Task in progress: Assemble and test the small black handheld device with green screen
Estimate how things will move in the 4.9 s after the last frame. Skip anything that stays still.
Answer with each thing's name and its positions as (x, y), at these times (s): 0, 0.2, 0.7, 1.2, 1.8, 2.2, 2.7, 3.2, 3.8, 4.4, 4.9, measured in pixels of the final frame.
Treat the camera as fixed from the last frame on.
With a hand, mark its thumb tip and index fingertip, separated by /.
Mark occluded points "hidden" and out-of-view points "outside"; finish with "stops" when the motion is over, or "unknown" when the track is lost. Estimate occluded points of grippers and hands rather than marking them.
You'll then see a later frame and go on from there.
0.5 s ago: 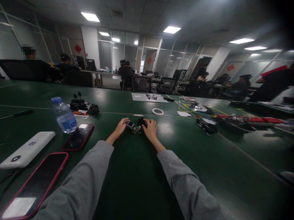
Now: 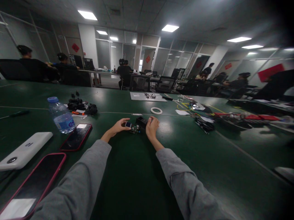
green circuit board with small screen: (131, 127) (131, 127) (131, 128) (130, 127) (119, 116) (120, 116) (127, 120) (126, 121) stops
black plastic device casing: (142, 122) (141, 122) (139, 122) (138, 122) (151, 116) (146, 117) (139, 124) (154, 121) (152, 125) (149, 128) (144, 126)
left hand: (129, 129)/(130, 119) (130, 131)/(131, 121) (130, 132)/(132, 124) (129, 131)/(130, 123) (116, 115)/(119, 115) (118, 116)/(119, 115) (126, 125)/(125, 117) stops
right hand: (150, 119)/(150, 117) (144, 120)/(146, 119) (139, 125)/(143, 119) (139, 124)/(140, 120) (156, 117)/(153, 119) (151, 117)/(150, 118) (139, 127)/(140, 120) (157, 119)/(158, 120) unknown

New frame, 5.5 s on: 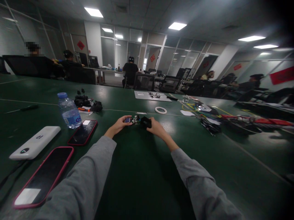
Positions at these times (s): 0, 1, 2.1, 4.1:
green circuit board with small screen: (132, 120) (132, 120) (133, 127) (218, 139)
left hand: (131, 124)/(132, 116) (131, 124)/(132, 116) (132, 131)/(136, 121) (129, 122)/(131, 117)
right hand: (148, 128)/(149, 120) (148, 123)/(149, 119) (136, 127)/(136, 121) (208, 135)/(214, 131)

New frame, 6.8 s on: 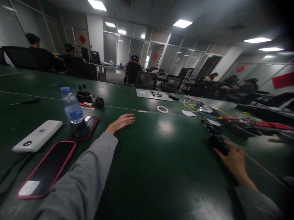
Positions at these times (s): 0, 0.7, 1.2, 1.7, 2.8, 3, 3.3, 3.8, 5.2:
black plastic device casing: (219, 145) (177, 130) (132, 121) (132, 121) (132, 120) (132, 121) (132, 122) stops
left hand: (131, 119)/(133, 115) (131, 117)/(132, 114) (125, 110)/(129, 112) (129, 113)/(130, 114) (132, 127)/(127, 120) (130, 126)/(128, 118) (130, 127)/(129, 118) (131, 128)/(130, 118) (129, 123)/(128, 116)
right hand: (215, 148)/(227, 143) (175, 135)/(179, 126) (150, 127)/(151, 120) (148, 130)/(146, 124) (149, 131)/(146, 127) (149, 131)/(146, 126) (143, 129)/(146, 120) (136, 124)/(139, 116) (139, 126)/(139, 120)

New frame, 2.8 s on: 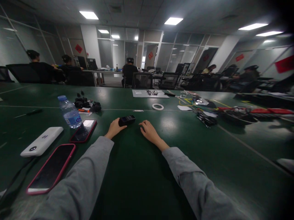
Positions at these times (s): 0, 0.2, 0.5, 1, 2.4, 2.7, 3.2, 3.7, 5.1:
left hand: (126, 126)/(122, 120) (125, 126)/(122, 118) (125, 127)/(123, 119) (125, 128)/(124, 118) (123, 123)/(123, 116) (123, 121)/(123, 118) (121, 119)/(123, 120) (121, 119)/(124, 120) (125, 118)/(127, 118)
right hand: (142, 128)/(140, 125) (142, 128)/(139, 125) (137, 127)/(139, 119) (130, 123)/(133, 116) (132, 124)/(133, 119) (133, 122)/(133, 119) (135, 118)/(133, 118) (135, 118)/(134, 118) (125, 128)/(123, 120)

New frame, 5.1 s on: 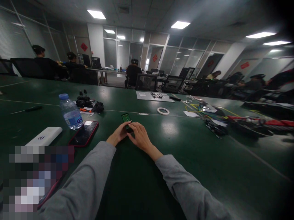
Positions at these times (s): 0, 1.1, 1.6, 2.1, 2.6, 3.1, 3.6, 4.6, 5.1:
green circuit board with small screen: (127, 120) (130, 124) (130, 123) (131, 124) (132, 124) (132, 124) (132, 124) (126, 124) (128, 125)
left hand: (130, 122)/(132, 122) (133, 125)/(134, 122) (133, 125)/(134, 123) (134, 126)/(135, 122) (134, 127)/(134, 123) (135, 128)/(135, 122) (134, 125)/(135, 123) (121, 116)/(134, 120) (124, 117)/(134, 120)
right hand: (130, 133)/(128, 124) (137, 125)/(137, 121) (135, 126)/(134, 122) (136, 125)/(135, 123) (135, 126)/(134, 124) (136, 125)/(134, 125) (136, 125)/(133, 125) (136, 125)/(134, 124) (133, 125)/(133, 121)

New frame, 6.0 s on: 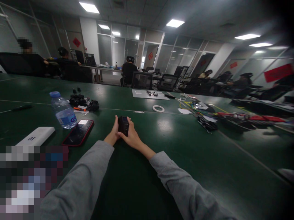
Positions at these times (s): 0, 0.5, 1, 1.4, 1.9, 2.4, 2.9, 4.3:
black plastic device casing: (123, 125) (123, 125) (124, 126) (126, 124) (138, 122) (136, 120) (135, 121) (134, 125)
right hand: (119, 134)/(128, 117) (119, 134)/(125, 120) (121, 135)/(124, 122) (124, 132)/(127, 120) (142, 120)/(137, 120) (139, 120)/(134, 121) (137, 121)/(135, 120) (139, 122)/(139, 120)

